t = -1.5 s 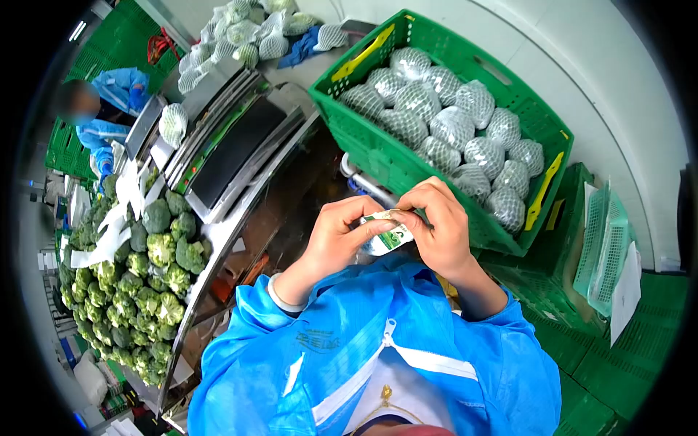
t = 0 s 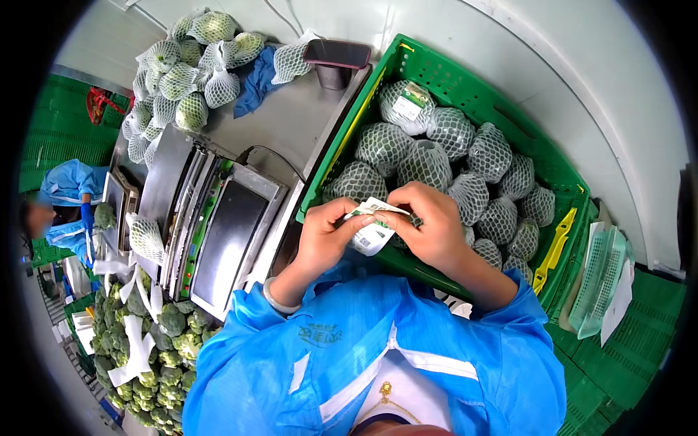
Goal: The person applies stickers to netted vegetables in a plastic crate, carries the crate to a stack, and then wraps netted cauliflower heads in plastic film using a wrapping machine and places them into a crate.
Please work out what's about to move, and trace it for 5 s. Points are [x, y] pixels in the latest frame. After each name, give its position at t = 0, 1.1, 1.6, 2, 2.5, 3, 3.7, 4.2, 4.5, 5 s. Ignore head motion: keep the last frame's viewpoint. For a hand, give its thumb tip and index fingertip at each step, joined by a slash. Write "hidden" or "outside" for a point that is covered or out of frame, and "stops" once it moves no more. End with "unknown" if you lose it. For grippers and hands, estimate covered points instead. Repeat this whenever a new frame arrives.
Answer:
strip of product labels: [371, 226] [351, 254] [315, 252] [334, 248] [389, 258] [393, 215] [393, 254] [379, 256] [382, 262] [339, 315]
green and white product label: hidden [355, 241] [378, 184] [359, 194] stops
green and white product label: hidden hidden hidden hidden [383, 239] [460, 132] stops
green and white product label: hidden hidden hidden hidden hidden hidden [411, 250] [437, 171] stops
green and white product label: hidden hidden hidden hidden hidden hidden hidden hidden [389, 274] [462, 219]
left hand: [369, 222]/[367, 217] [351, 246]/[350, 228] [314, 274]/[318, 266] [337, 271]/[338, 262] [387, 250]/[387, 232] [387, 235]/[389, 222] [391, 238]/[374, 252] [365, 235]/[370, 229] [382, 247]/[384, 239] [311, 316]/[294, 322]
right hand: [383, 214]/[392, 203] [363, 243]/[369, 236] [386, 176]/[395, 164] [377, 210]/[368, 196] [418, 241]/[423, 234] [467, 136]/[476, 117] [446, 238]/[448, 229] [437, 199]/[444, 175] [401, 272]/[406, 257] [456, 215]/[444, 189]

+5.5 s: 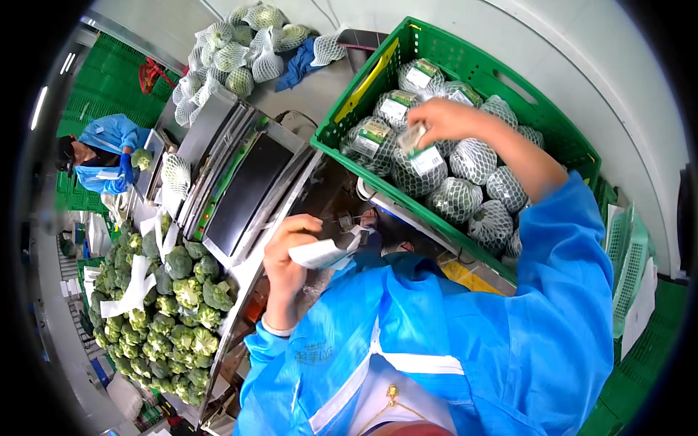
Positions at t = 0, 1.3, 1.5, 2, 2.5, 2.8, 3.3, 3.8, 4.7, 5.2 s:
strip of product labels: [322, 254] [384, 169] [394, 170] [418, 183] [398, 176] [411, 182] [402, 191] [436, 221] [462, 221] [452, 206]
green and white product label: [420, 150] [428, 162] stops
green and white product label: hidden hidden hidden [420, 189] [477, 156] stops
green and white product label: hidden hidden hidden hidden hidden [416, 178] [462, 200] [481, 198] stops
green and white product label: hidden hidden hidden hidden hidden hidden hidden [430, 222] [481, 225] [502, 227]
green and white product label: hidden hidden hidden hidden hidden hidden hidden hidden [464, 222] [516, 186]
left hand: [315, 240]/[314, 240] [387, 157]/[380, 121] [385, 154]/[387, 149] [407, 174]/[394, 176] [390, 158]/[395, 151] [409, 162]/[409, 161] [394, 180]/[396, 159] [421, 206]/[414, 205] [442, 205]/[434, 208] [454, 186]/[463, 181]
right hand: [423, 149]/[416, 129] [511, 125]/[520, 113] [502, 142]/[499, 127] [452, 173]/[453, 169] [484, 167]/[490, 146] [421, 187]/[425, 170] [475, 204]/[482, 188] [461, 219]/[462, 206] [493, 225]/[495, 208] [516, 203]/[517, 186]

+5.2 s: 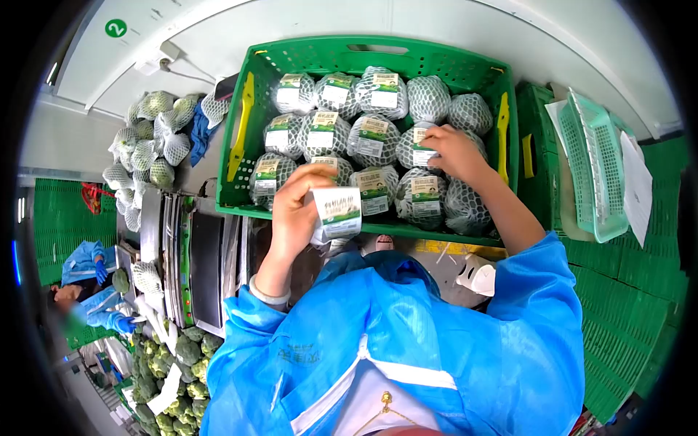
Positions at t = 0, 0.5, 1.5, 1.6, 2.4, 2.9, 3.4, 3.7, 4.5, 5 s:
strip of product labels: [336, 214] [353, 207] [347, 188] [341, 190] [370, 204] [352, 209] [364, 208] [340, 225] [276, 277] [261, 247]
green and white product label: hidden [429, 81] [429, 98] stops
green and white product label: hidden hidden hidden hidden [373, 201] [470, 148] stops
green and white product label: hidden hidden hidden hidden hidden hidden [371, 205] [474, 199] stops
left hand: [330, 194]/[334, 186] [328, 174]/[304, 195] [334, 156]/[325, 146] [341, 162]/[334, 140] [358, 176]/[371, 169] [346, 182]/[325, 195] [363, 184]/[361, 184] [315, 207]/[303, 216] [262, 275]/[262, 278] [215, 259]/[207, 250]
right hand: [431, 163]/[424, 146] [441, 71]/[445, 61] [474, 102]/[478, 91] [478, 104]/[480, 90] [385, 189]/[381, 169] [476, 150]/[480, 133] [387, 195]/[389, 185] [487, 199]/[489, 168] [267, 274]/[267, 268] [262, 223]/[266, 227]

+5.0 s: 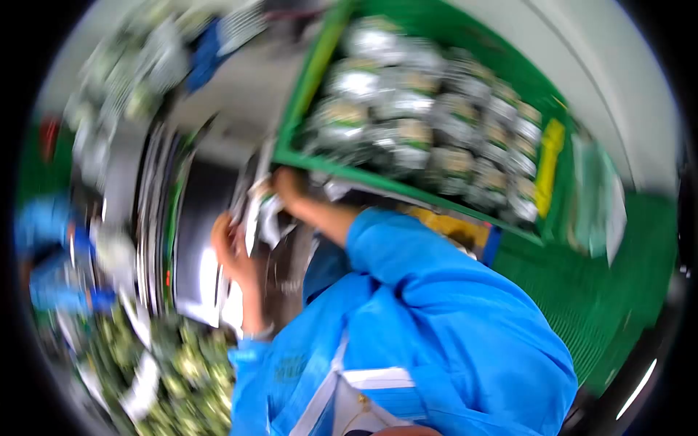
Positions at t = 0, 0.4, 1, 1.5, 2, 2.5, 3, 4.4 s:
sheet of small QR stickers: hidden hidden [605, 192] [607, 209] [630, 220] [605, 230] [526, 236] [487, 195]
left hand: [239, 228]/[227, 214] [363, 145]/[349, 170] [571, 198]/[571, 195] [614, 185]/[605, 187] [637, 229]/[629, 222] [616, 213]/[629, 184] [537, 221]/[536, 214] [480, 169]/[475, 167]
right hand: [275, 178]/[279, 183] [559, 254]/[559, 231] [608, 220]/[608, 208] [609, 225]/[611, 218] [621, 221]/[633, 215] [603, 230]/[603, 209] [533, 223]/[540, 206] [503, 179]/[509, 165]

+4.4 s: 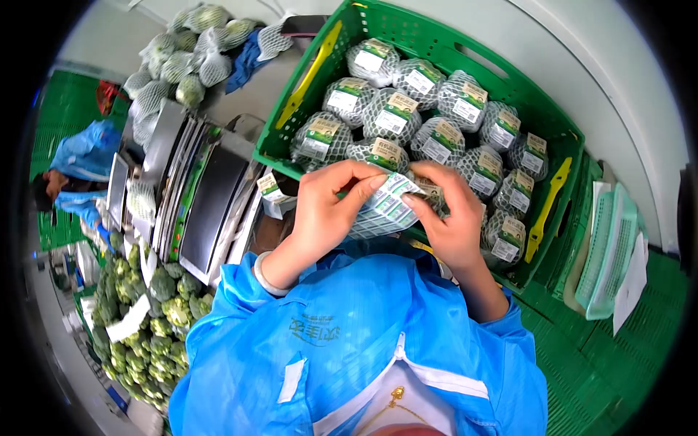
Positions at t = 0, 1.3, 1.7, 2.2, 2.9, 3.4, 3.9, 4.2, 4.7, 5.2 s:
sheet of small QR stickers: [385, 207] [339, 154] [322, 141] [306, 116] [393, 174] [404, 193] [390, 183] [400, 193] [391, 189] [394, 174]
left hand: [378, 180]/[377, 178] [248, 59]/[234, 54] [262, 72]/[250, 73] [324, 86]/[328, 80] [401, 154]/[401, 146] [412, 167]/[405, 166] [399, 148]/[381, 160] [409, 167]/[393, 168] [404, 162]/[389, 164] [399, 144]/[385, 148]
right hand: [409, 193]/[419, 179] [397, 138]/[405, 134] [353, 128]/[361, 122] [333, 99]/[342, 101] [421, 172]/[433, 158] [431, 179]/[446, 168] [512, 163]/[513, 154] [530, 186]/[539, 187] [535, 232]/[544, 224] [478, 193]/[493, 184]

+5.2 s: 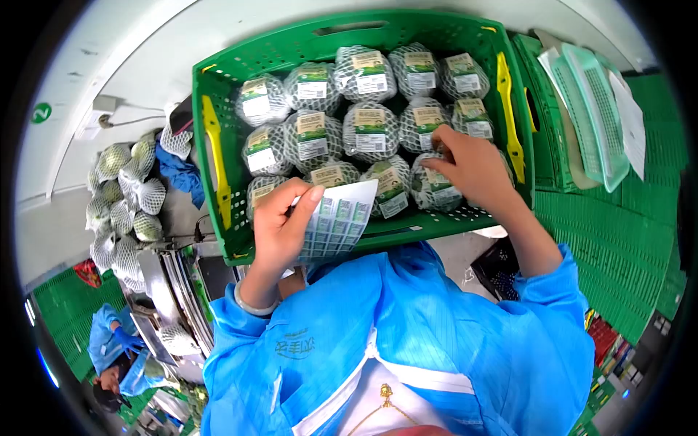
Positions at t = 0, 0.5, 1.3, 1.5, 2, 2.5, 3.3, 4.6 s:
sheet of small QR stickers: [335, 221] [337, 220] [340, 228] [330, 220] [302, 217] [260, 221] [263, 228] [251, 251]
left hand: [320, 192]/[312, 203] [315, 202]/[310, 193] [328, 213]/[327, 208] [316, 203]/[317, 201] [280, 190]/[286, 195] [228, 198]/[239, 201] [234, 199]/[232, 193] [222, 236]/[226, 240]
right hand: [429, 168]/[439, 146] [342, 186]/[353, 189] [346, 203]/[339, 192] [359, 162]/[361, 149] [418, 73]/[433, 66] [368, 63]/[381, 42] [265, 208]/[272, 188] [395, 176]/[407, 160]

